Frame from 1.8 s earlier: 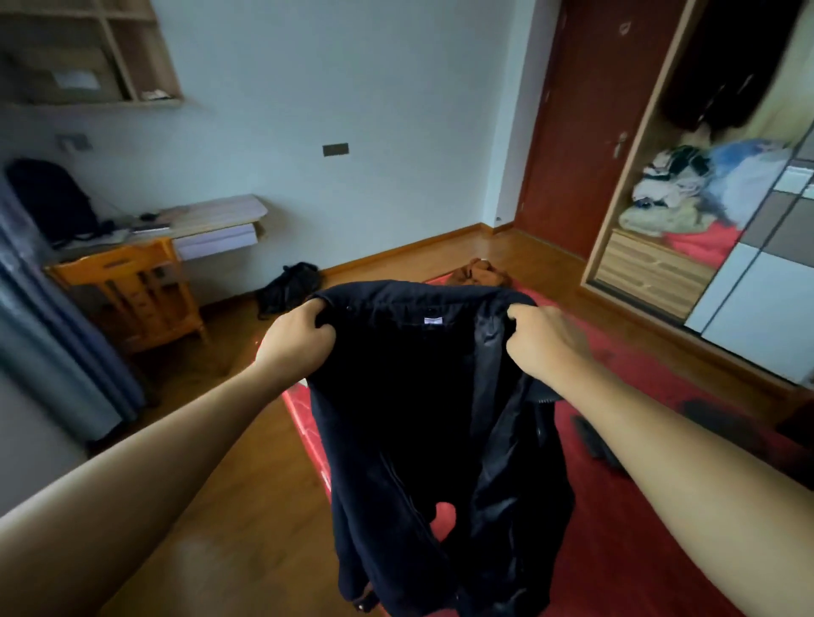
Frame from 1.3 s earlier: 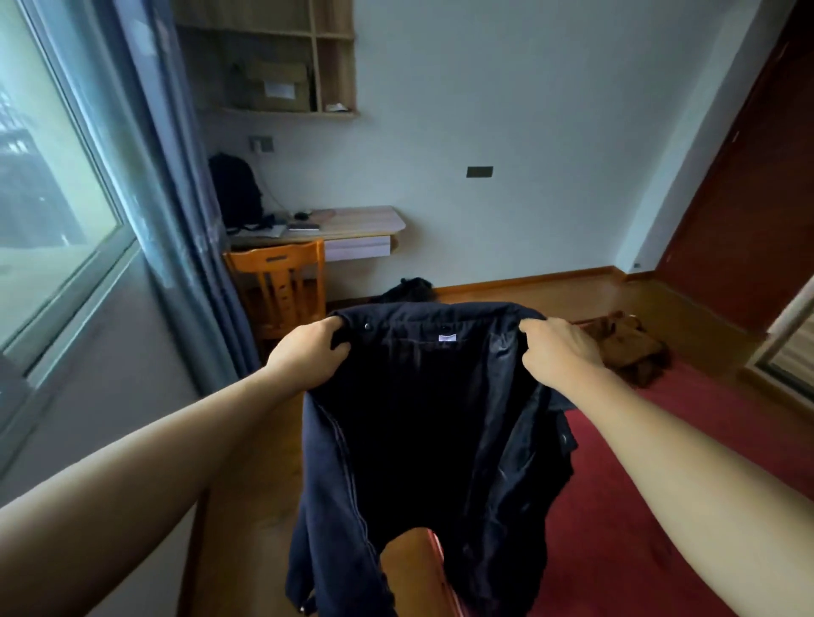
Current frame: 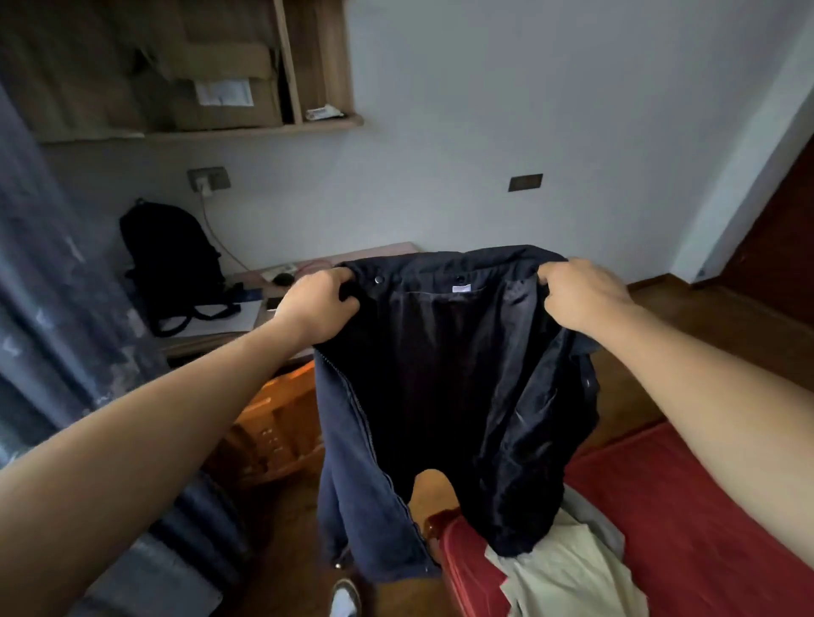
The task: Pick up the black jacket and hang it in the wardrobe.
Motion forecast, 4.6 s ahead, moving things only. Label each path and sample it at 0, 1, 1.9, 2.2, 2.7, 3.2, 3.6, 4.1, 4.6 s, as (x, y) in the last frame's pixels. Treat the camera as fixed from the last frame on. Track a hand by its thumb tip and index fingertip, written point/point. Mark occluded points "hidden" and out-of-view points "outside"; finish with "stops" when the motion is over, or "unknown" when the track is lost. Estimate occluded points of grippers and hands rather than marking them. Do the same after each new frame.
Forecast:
black jacket: (448, 388) (548, 241) (731, 199) (787, 202) outside outside outside outside outside
left hand: (351, 299)/(352, 284) (520, 164)/(528, 160) (717, 150)/(727, 148) (793, 152)/(808, 148) outside outside outside outside outside
right hand: (561, 290)/(544, 286) (663, 187)/(659, 185) outside outside outside outside outside outside outside

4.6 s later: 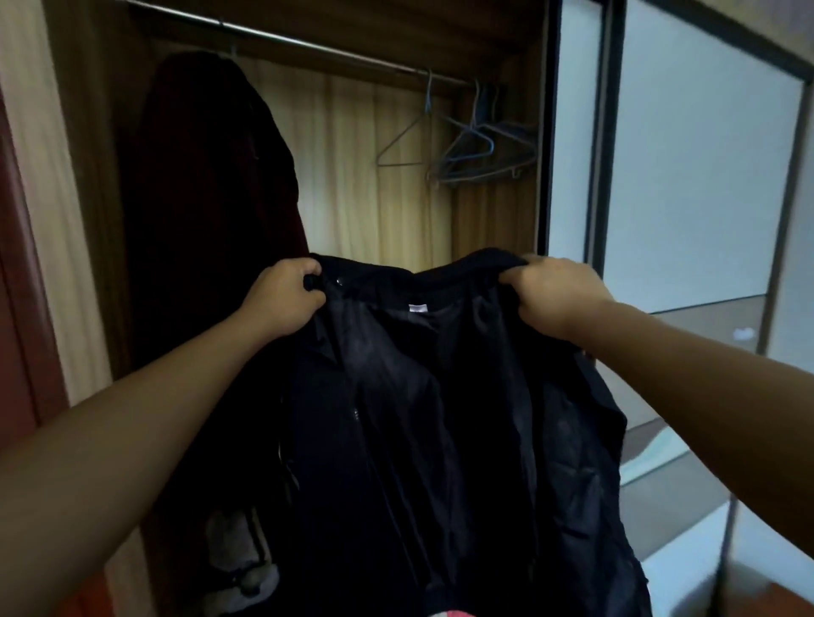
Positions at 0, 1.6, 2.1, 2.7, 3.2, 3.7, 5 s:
black jacket: (432, 445) (392, 421) (398, 411) hidden hidden hidden (410, 418)
blue wire hanger: (432, 140) (432, 140) (432, 140) (432, 140) (431, 139) (422, 142) (347, 322)
left hand: (321, 291)/(324, 274) (324, 380)/(337, 380) (356, 372)/(361, 371) (378, 223)/(382, 223) (380, 194)/(385, 194) (373, 188)/(381, 188) (373, 284)/(374, 291)
right hand: (520, 293)/(496, 282) (442, 369)/(436, 367) (420, 365)/(417, 366) (438, 163)/(459, 149) (486, 120)/(492, 117) (460, 164)/(475, 134) (428, 312)/(429, 316)

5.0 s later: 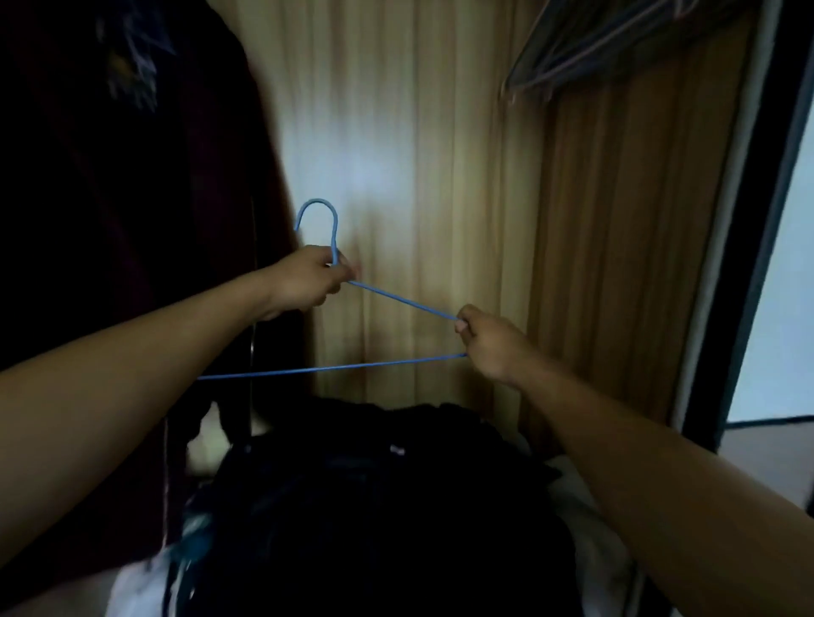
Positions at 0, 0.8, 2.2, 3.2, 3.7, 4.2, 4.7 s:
black jacket: (388, 522) (384, 545) (292, 550) (288, 485) (304, 373) (303, 195) (395, 85)
blue wire hanger: (333, 324) (306, 422) (349, 418) (401, 372) (427, 270) (425, 124) outside
left hand: (352, 268)/(350, 281) (314, 364)/(302, 376) (384, 367)/(373, 368) (336, 327)/(349, 318) (400, 276)/(393, 251) (385, 126)/(370, 107) outside
right hand: (458, 324)/(461, 331) (490, 387)/(498, 383) (353, 399)/(386, 391) (415, 327)/(461, 356) (437, 210)/(490, 229) (460, 63)/(503, 69) outside

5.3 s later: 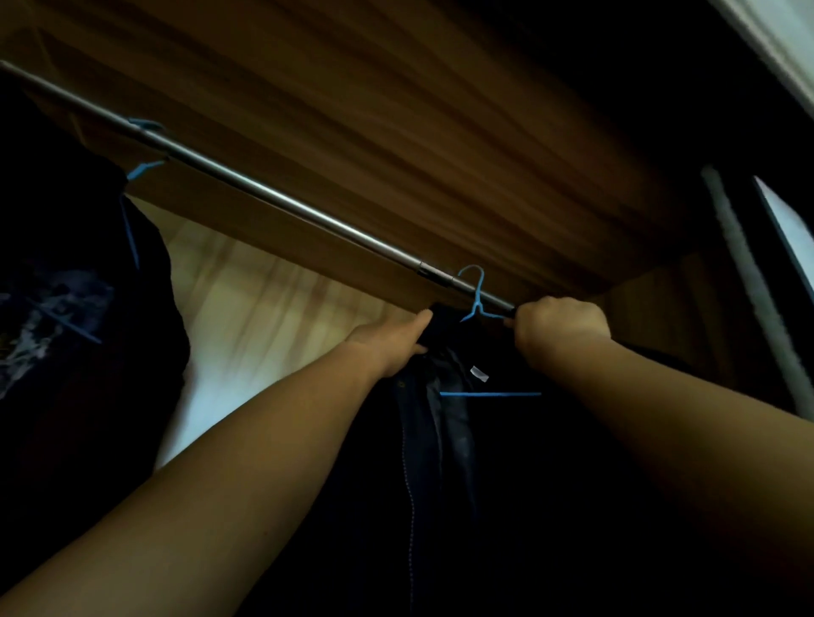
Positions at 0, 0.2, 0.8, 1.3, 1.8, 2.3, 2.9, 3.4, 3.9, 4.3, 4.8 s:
black jacket: (464, 496) (456, 520) (458, 589) (460, 580) outside outside outside outside outside stops
blue wire hanger: (481, 354) (471, 379) (469, 383) (457, 414) (457, 414) (457, 414) (457, 414) (457, 414) (457, 414) (457, 414) hidden
left hand: (428, 343)/(431, 322) (417, 371)/(422, 337) (404, 397)/(396, 399) (452, 428)/(460, 395) (444, 486)/(436, 434) (414, 585)/(415, 583) outside outside unknown
right hand: (519, 318)/(525, 325) (508, 341)/(518, 349) (560, 438)/(557, 367) (457, 420)/(455, 377) (475, 464)/(516, 422) (476, 574)/(478, 526) outside outside unknown

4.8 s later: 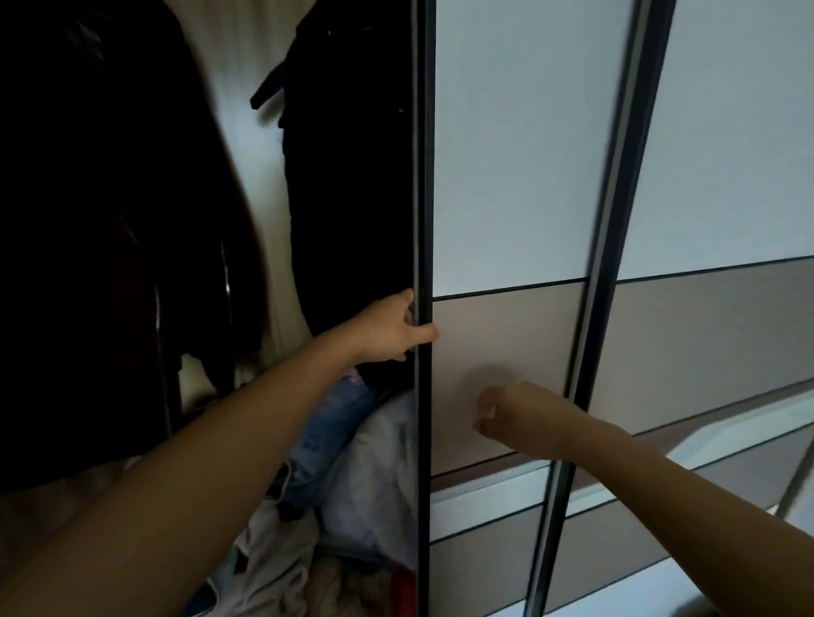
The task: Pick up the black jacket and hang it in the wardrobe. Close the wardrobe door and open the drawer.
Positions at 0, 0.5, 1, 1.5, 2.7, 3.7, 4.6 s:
plain striped sliding wardrobe door: (506, 337) (379, 359) (253, 372) (190, 375) (99, 393) (345, 345) (345, 345)
left hand: (443, 330)/(432, 315) (205, 360)/(211, 326) (16, 389)/(17, 352) outside outside outside/(369, 587) outside
right hand: (472, 420)/(479, 415) (311, 441)/(331, 447) (181, 452)/(202, 467) (169, 420)/(194, 427) (48, 440)/(79, 437) outside outside

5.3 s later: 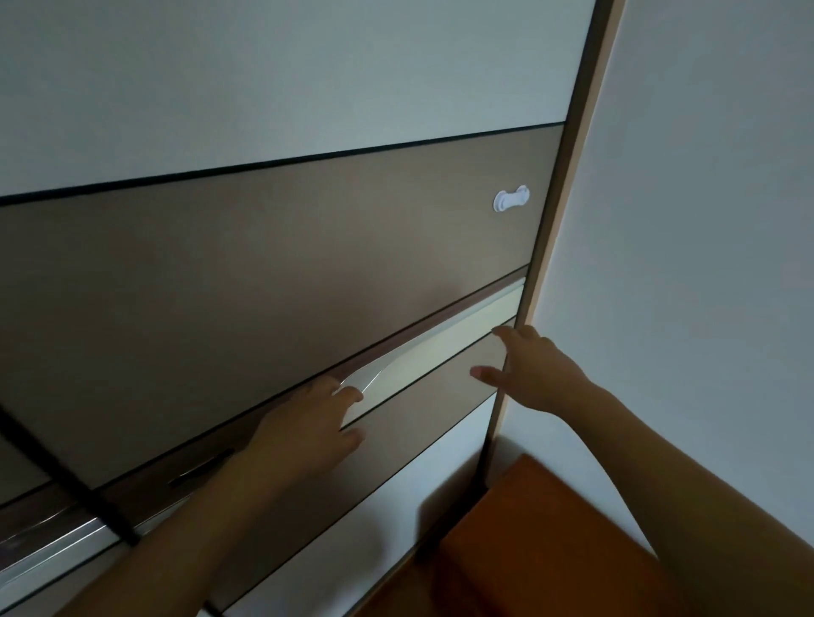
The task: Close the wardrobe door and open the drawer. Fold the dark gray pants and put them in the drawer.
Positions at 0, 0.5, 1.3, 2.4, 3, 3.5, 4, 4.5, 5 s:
striped sliding wardrobe door with white latch: (305, 248) (343, 224) (275, 240) outside outside outside outside stops
left hand: (363, 427)/(362, 390) (398, 340)/(378, 318) (339, 356)/(320, 339) outside outside outside outside unknown
right hand: (471, 369)/(495, 328) (497, 196)/(511, 210) (458, 206)/(476, 217) (116, 310)/(223, 298) outside/(82, 336) (2, 380)/(67, 355) outside/(33, 494) outside unknown

